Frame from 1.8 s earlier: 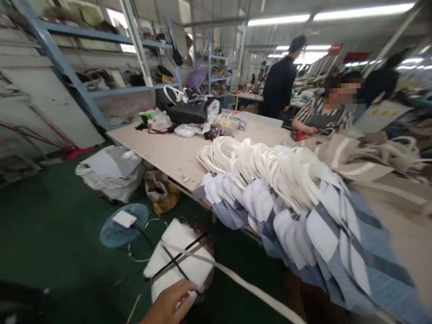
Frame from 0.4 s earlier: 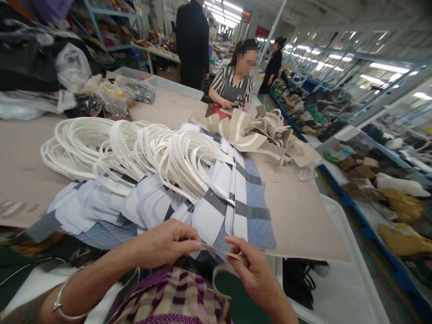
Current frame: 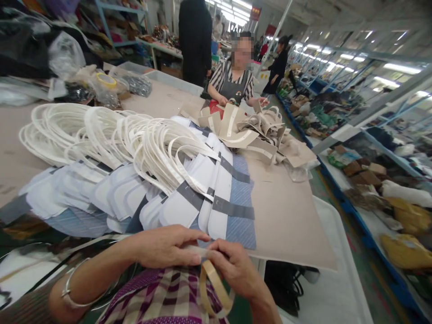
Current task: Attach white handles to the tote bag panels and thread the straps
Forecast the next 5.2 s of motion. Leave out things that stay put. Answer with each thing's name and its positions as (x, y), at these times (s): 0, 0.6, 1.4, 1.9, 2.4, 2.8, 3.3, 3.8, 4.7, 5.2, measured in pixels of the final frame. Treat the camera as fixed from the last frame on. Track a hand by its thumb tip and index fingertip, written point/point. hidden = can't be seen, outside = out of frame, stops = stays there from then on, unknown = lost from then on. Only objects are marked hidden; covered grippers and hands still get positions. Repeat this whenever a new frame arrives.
tan double-sided tape strip: (209, 274) (211, 217) hidden hidden (235, 221) (225, 217) (210, 203) (196, 193) (217, 195) (203, 184)
left hand: (201, 259)/(212, 243) (201, 224)/(213, 209) unknown
right hand: (207, 251)/(205, 264) (224, 230)/(220, 248) unknown

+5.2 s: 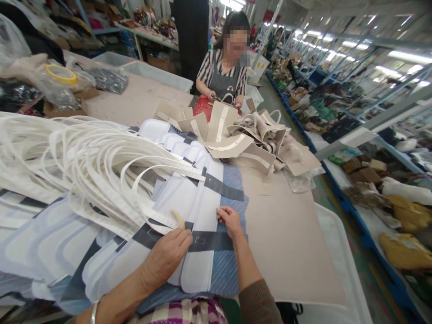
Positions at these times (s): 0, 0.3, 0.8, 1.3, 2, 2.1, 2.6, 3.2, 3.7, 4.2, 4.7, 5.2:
tan double-sided tape strip: (179, 219) (180, 220) (174, 232) (152, 251) (181, 252) (183, 252) (169, 253) (178, 256) (184, 258) (188, 257) (190, 222) (188, 217)
navy and white tote panel with handle: (215, 225) (215, 225) (215, 225) (218, 229) (266, 240) (271, 241) stops
left hand: (187, 240)/(192, 245) (187, 241)/(192, 244) (182, 261)/(186, 264) (166, 287)/(172, 264) (198, 281)/(188, 285) (200, 280)/(190, 282) (182, 268)/(184, 275) (184, 261)/(179, 267) (186, 264)/(185, 259) (184, 258)/(185, 266) (194, 242)/(192, 249) (189, 237)/(187, 243)
right hand: (217, 208)/(218, 211) (211, 207)/(216, 209) (219, 209)/(221, 209) (194, 230)/(191, 232) unknown

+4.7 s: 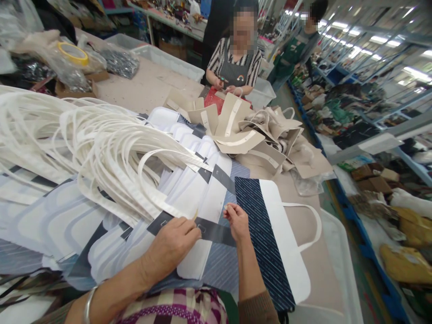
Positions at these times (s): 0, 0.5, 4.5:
tan double-sided tape strip: (196, 216) (193, 211) (169, 234)
left hand: (199, 236)/(196, 243) (193, 230)/(191, 236) (184, 257)/(167, 260)
right hand: (227, 207)/(225, 208) (217, 202)/(220, 203) (277, 225)/(276, 220)

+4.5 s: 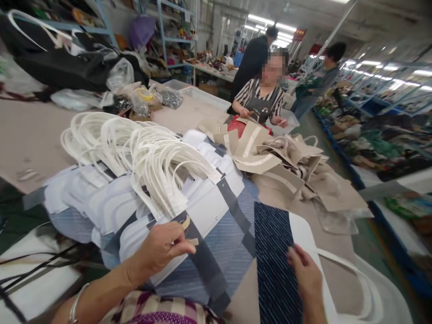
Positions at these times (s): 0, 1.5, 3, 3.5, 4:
tan double-sided tape strip: (186, 224) (195, 209) hidden (194, 243) (188, 259)
navy and white tote panel with handle: (287, 265) (280, 255) hidden hidden hidden
navy and white tote panel with handle: (213, 232) (213, 232) (316, 291) (290, 282) (290, 282)
left hand: (195, 245)/(181, 247) (193, 227)/(190, 232) unknown
right hand: (291, 251)/(291, 247) (216, 216)/(217, 218) (382, 269)/(372, 261) unknown

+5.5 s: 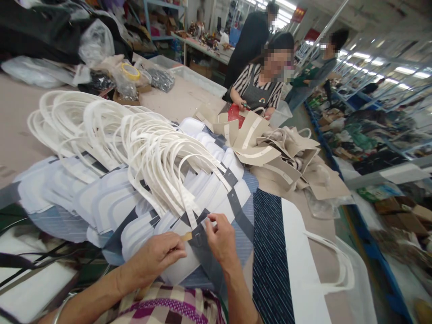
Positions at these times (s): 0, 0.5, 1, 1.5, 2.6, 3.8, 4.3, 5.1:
tan double-sided tape strip: (187, 237) (188, 239) (201, 272) (206, 271) (169, 267) hidden hidden (214, 259)
navy and white tote panel with handle: (219, 225) (224, 254) (301, 272) (288, 263) (288, 263) (288, 263) hidden hidden
navy and white tote panel with handle: hidden hidden (229, 221) (229, 221) (229, 221) (235, 202) (298, 264) (288, 263)
left hand: (185, 249)/(180, 258) (177, 263)/(168, 264) (208, 284)/(189, 278) (214, 291)/(197, 276) (199, 231)/(198, 235) unknown
right hand: (208, 223)/(208, 219) (239, 215)/(234, 216) (364, 291)/(375, 304) (214, 277)/(206, 276) (233, 206)/(232, 208) (198, 207)/(200, 201) (369, 253)/(353, 244) (219, 264)/(212, 257)

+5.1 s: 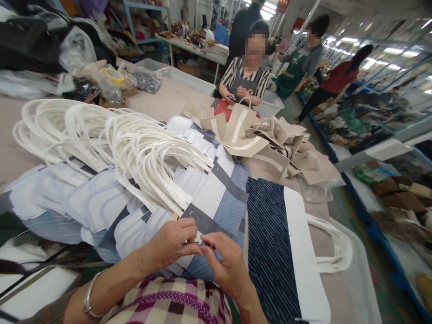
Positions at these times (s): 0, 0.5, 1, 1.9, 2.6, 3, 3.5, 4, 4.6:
tan double-sided tape strip: (198, 243) (186, 237) (181, 242) (173, 250) (162, 263) (176, 259) (186, 262) (185, 238) hidden
navy and white tote panel with handle: (217, 209) (217, 209) (217, 209) (217, 209) (227, 228) (299, 258) (280, 245) stops
left hand: (204, 251)/(190, 247) (191, 239)/(186, 238) (188, 222)/(190, 230) (185, 223)/(186, 228) (181, 244)/(177, 254) (194, 234)/(181, 246) (205, 254)/(189, 253) (191, 244)/(190, 232) (192, 228)/(190, 237)
right hand: (203, 247)/(196, 240) (197, 239)/(193, 241) (211, 209)/(211, 212) (220, 198)/(225, 198) (238, 193)/(231, 189) (358, 257)/(353, 253) (217, 251)/(214, 239) (200, 239)/(195, 241) (217, 204)/(217, 208)

